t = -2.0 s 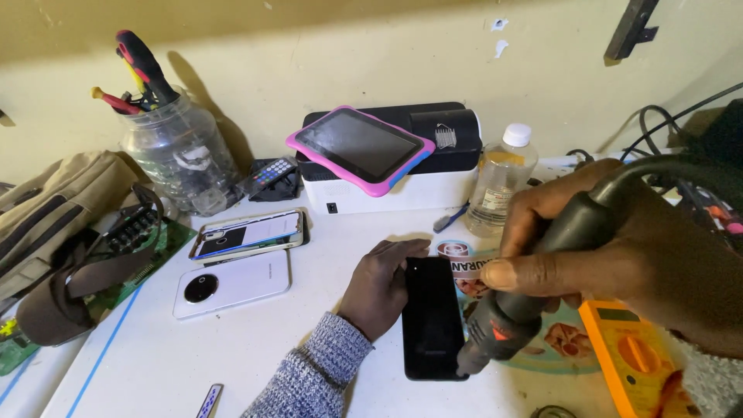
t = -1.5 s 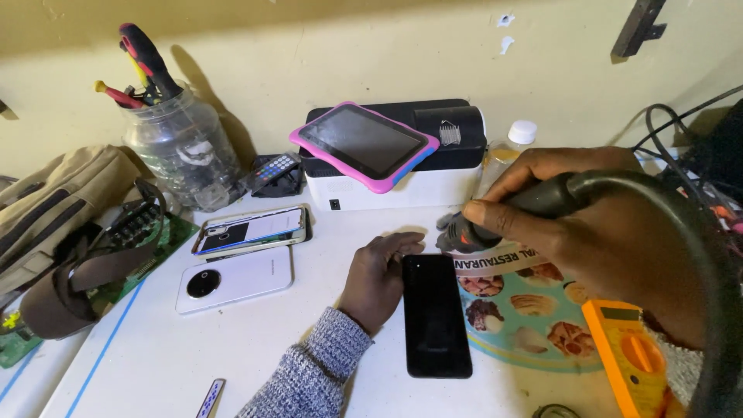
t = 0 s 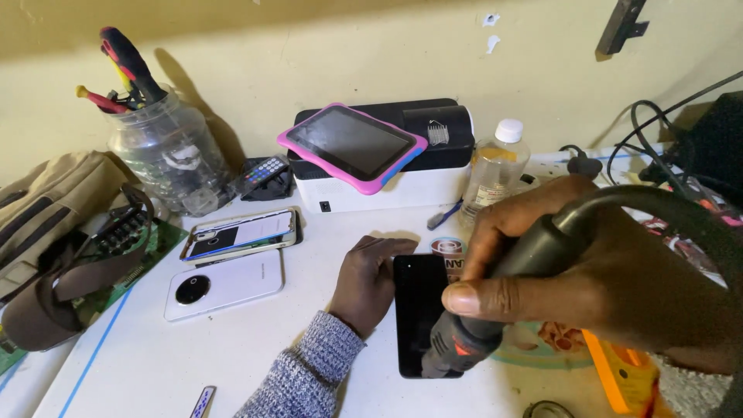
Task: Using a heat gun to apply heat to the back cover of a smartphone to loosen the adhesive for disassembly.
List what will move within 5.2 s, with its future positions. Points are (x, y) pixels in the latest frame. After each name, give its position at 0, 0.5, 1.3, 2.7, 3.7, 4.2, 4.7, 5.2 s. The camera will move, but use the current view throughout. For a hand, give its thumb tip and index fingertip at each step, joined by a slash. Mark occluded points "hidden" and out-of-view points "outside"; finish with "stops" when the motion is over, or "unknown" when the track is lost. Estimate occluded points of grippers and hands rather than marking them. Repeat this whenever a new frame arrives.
black heat gun with hose: (509, 284) (493, 220) (503, 231) (495, 264) (524, 292) (525, 284) (513, 222) (524, 244)
right hand: (449, 297)/(467, 306) (447, 226)/(457, 230) (455, 239)/(467, 247) (449, 278)/(464, 293) (465, 320)/(484, 320) (464, 299)/(491, 312) (469, 227)/(485, 239) (466, 247)/(502, 268)

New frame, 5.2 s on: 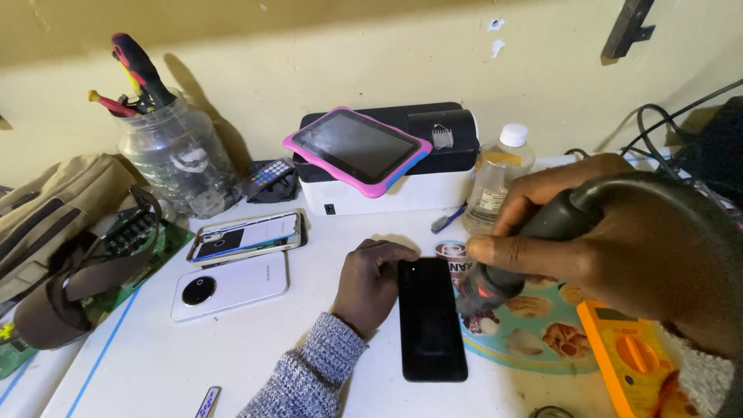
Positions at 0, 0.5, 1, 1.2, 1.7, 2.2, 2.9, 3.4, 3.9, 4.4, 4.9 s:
black heat gun with hose: (528, 247) (508, 270) (519, 220) (512, 227) (488, 246) (489, 270) (492, 289) (521, 304) (516, 270) (500, 231) (480, 233)
left hand: (386, 270)/(417, 258) (386, 257)/(409, 252) (385, 256)/(407, 249) (387, 256)/(408, 251) (382, 252)/(402, 240) (375, 259)/(402, 245) (377, 260)/(403, 246) (379, 259)/(404, 249) (382, 258)/(405, 251) (382, 260)/(406, 252) (379, 257)/(404, 245)
right hand: (470, 249)/(506, 271) (457, 282)/(472, 293) (475, 229)/(493, 238) (465, 234)/(476, 243) (446, 260)/(458, 262) (447, 280)/(462, 286) (440, 307)/(463, 317) (468, 324)/(487, 323) (464, 284)/(492, 295) (459, 233)/(478, 245) (439, 242)/(446, 242)

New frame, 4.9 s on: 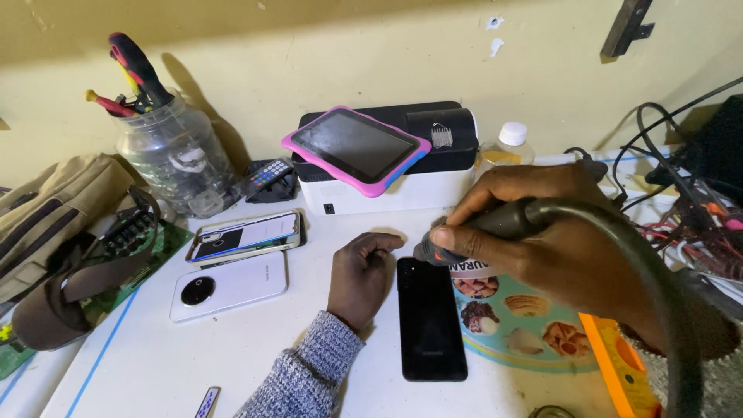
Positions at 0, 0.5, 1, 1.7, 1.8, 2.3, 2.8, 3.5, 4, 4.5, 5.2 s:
black heat gun with hose: (478, 231) (506, 227) (525, 226) (527, 263) (521, 248) (500, 226) (493, 224) (531, 280) (495, 303) (518, 302) (485, 226)
left hand: (379, 256)/(403, 244) (401, 262)/(421, 248) (413, 282)/(444, 253) (410, 274)/(434, 252) (407, 272)/(430, 253) (395, 261)/(420, 246) (367, 259)/(394, 233) (373, 257)/(398, 238) stops
right hand: (438, 241)/(445, 240) (467, 231)/(486, 241) (476, 235)/(497, 242) (469, 274)/(502, 292) (469, 255)/(499, 273) (461, 233)/(472, 238) (453, 229)/(468, 232) (470, 289)/(510, 302) (450, 320)/(467, 324) (467, 311)/(486, 318) (448, 231)/(455, 238)

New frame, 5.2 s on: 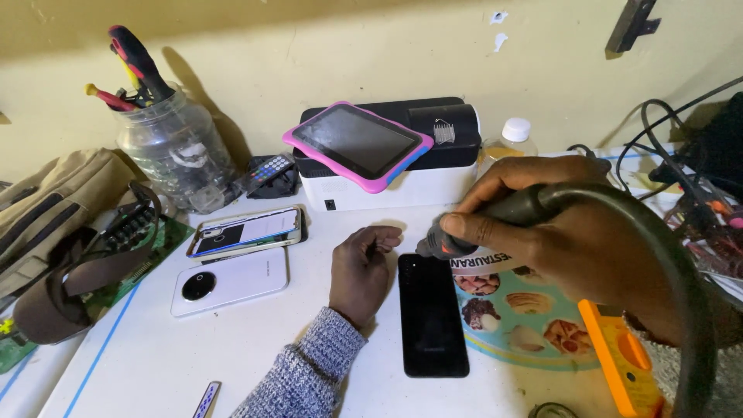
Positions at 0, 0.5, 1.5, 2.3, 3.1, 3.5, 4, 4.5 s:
black heat gun with hose: (488, 223) (484, 227) (516, 254) (533, 293) (559, 204) (509, 229) (502, 232) (474, 229)
left hand: (374, 253)/(399, 235) (376, 252)/(399, 236) (374, 253)/(398, 236) (375, 255)/(398, 235) (375, 250)/(399, 236) (382, 237)/(395, 223) (507, 265)/(503, 226) (499, 248)/(479, 224)
right hand: (449, 228)/(457, 235) (448, 230)/(455, 242) (465, 260)/(489, 278) (474, 303)/(504, 316) (482, 208)/(506, 228) (464, 249)/(470, 240) (523, 275)/(493, 226) (527, 326)/(514, 294)

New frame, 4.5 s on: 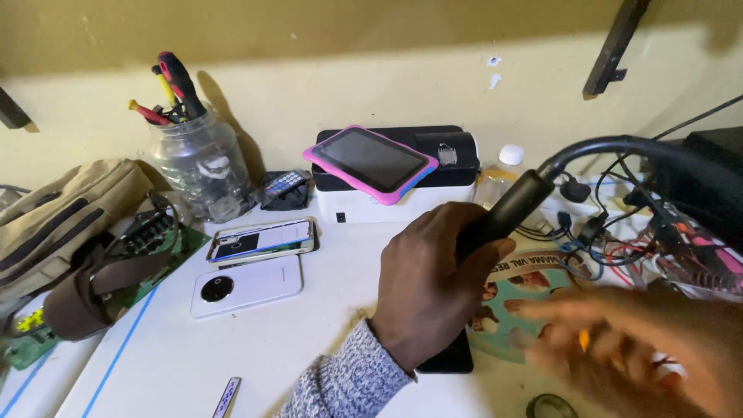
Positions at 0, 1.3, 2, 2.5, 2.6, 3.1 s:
black heat gun with hose: (485, 230) (541, 216) (535, 244) (544, 264) (538, 250) (528, 216)
black smartphone: (445, 346) (445, 346) (480, 340) stops
left hand: (507, 245)/(489, 227) (407, 268)/(392, 246) (440, 301)/(447, 283) (438, 302)/(447, 286) (437, 302)/(447, 288) (447, 320)/(452, 267)
right hand: (530, 309)/(517, 286) (519, 162)/(538, 182) (497, 210)/(518, 241) (499, 235)/(531, 248) (497, 227)/(526, 243) (508, 198)/(513, 221)

